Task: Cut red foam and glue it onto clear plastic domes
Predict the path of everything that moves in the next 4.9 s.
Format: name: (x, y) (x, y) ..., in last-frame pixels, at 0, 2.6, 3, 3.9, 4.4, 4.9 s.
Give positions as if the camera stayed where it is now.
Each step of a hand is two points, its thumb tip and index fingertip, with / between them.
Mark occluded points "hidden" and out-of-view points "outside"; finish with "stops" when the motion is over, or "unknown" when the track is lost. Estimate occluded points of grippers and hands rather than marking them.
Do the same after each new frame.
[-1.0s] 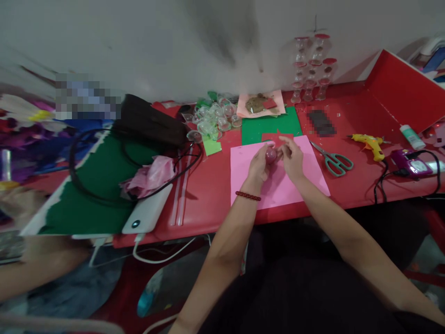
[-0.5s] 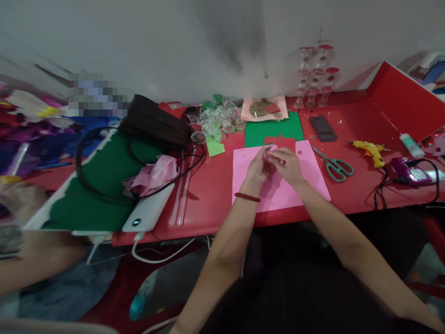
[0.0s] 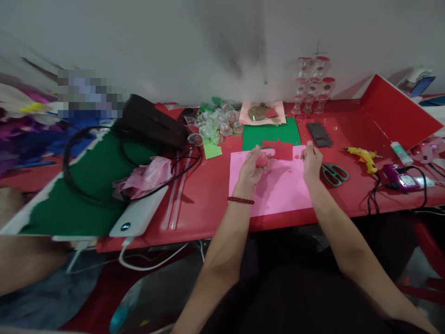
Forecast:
clear plastic dome with red foam base: (262, 160) (271, 168) (272, 168) (256, 156) stops
yellow hot glue gun: (364, 157) hidden (309, 130) (283, 144) (281, 152) (279, 152)
left hand: (263, 148)/(260, 149) (258, 153)/(256, 149) (269, 171)/(267, 160) (263, 162)/(258, 152) stops

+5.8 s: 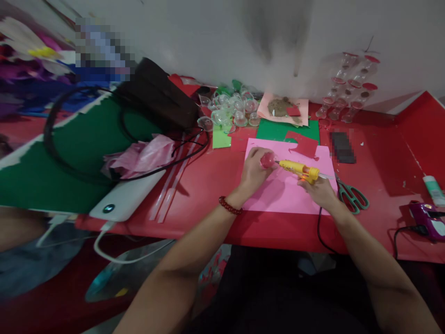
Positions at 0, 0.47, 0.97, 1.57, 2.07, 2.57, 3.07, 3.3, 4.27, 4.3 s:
clear plastic dome with red foam base: (268, 161) (267, 160) (268, 161) (269, 162) (271, 161) (270, 161) (269, 160) (271, 163) (281, 175) (281, 175)
yellow hot glue gun: (301, 171) (303, 170) (303, 169) (306, 168) (309, 165) (306, 166) (305, 168) (315, 164) (380, 181) (381, 182)
left hand: (276, 166)/(273, 156) (274, 165)/(272, 155) (275, 167)/(274, 156) (277, 167)/(275, 156) (278, 168)/(275, 157) (277, 168)/(275, 156) (276, 166)/(272, 155) (277, 169)/(274, 158) (214, 124)/(214, 125) (214, 124)/(213, 124)
right hand: (294, 180)/(297, 179) (296, 178)/(299, 179) (297, 177)/(300, 180) (299, 176)/(303, 181) (307, 170)/(302, 178) (303, 172)/(302, 182) (301, 174)/(302, 182) (318, 165)/(305, 176) unknown

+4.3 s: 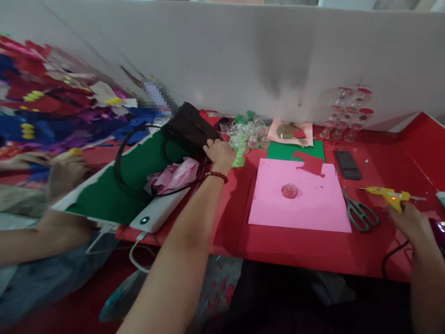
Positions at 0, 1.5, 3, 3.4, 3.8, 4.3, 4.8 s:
right hand: (384, 205)/(391, 207) (315, 187)/(312, 189) (293, 189)/(294, 170) (295, 191)/(290, 173) (294, 192)/(290, 174) stops

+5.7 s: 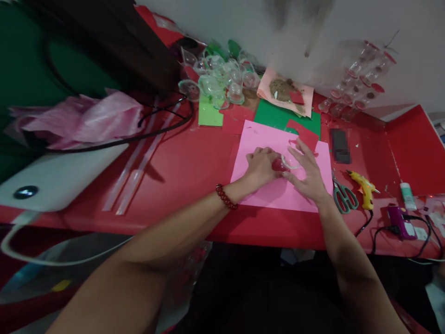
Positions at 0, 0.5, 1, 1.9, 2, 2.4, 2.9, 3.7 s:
clear plastic dome with red foam base: (277, 164) (277, 164) (277, 164) (283, 155) (287, 155) (286, 161) (288, 162) (283, 172)
clear plastic dome: (290, 161) (286, 164) (287, 163) (312, 158) (310, 158) (309, 165) (312, 164) (290, 163)
left hand: (285, 173)/(281, 162) (280, 171)/(280, 164) (281, 171)/(279, 165) (289, 165)/(289, 148) (290, 164)/(291, 147) (289, 168)/(290, 154) (293, 170)/(291, 155) (289, 181)/(288, 155)
right hand: (283, 174)/(287, 147) (282, 167)/(276, 152) (282, 166)/(276, 152) (299, 165)/(310, 143) (297, 165)/(307, 145) (296, 167)/(301, 155) (297, 168)/(301, 156) (294, 176)/(287, 153)

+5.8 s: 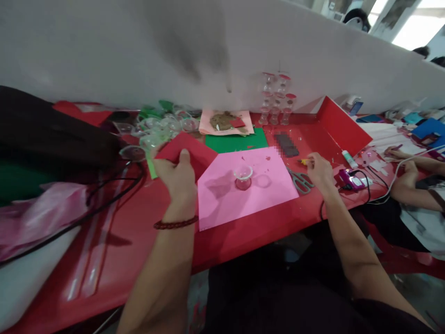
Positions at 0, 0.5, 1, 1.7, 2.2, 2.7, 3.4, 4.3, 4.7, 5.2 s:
clear plastic dome with red foam base: (243, 183) (243, 183) (243, 183) (240, 182) (226, 173) stops
yellow hot glue gun: (306, 162) (326, 154) (281, 139) (273, 146) (270, 156) (266, 163) (266, 163) (265, 164) (267, 162) (270, 160)
cut red foam sheet: (189, 151) (190, 164) (190, 176) stops
right hand: (307, 161)/(306, 160) (318, 166)/(317, 164) (276, 154)/(278, 146) (272, 158)/(269, 158) (268, 166)/(265, 170) (261, 174)/(263, 173) (261, 175)/(263, 174) (260, 176)/(264, 175) (261, 173)/(264, 173) (264, 169)/(264, 169)

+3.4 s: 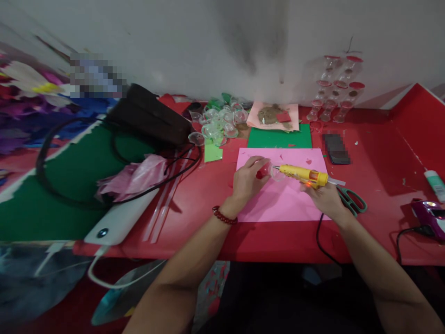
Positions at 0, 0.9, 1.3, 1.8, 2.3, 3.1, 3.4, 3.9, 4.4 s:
right hand: (297, 185)/(300, 182) (295, 185)/(300, 184) (298, 182)/(301, 180) (302, 177)/(301, 175) (300, 178)/(299, 174) (296, 178)/(295, 177) stops

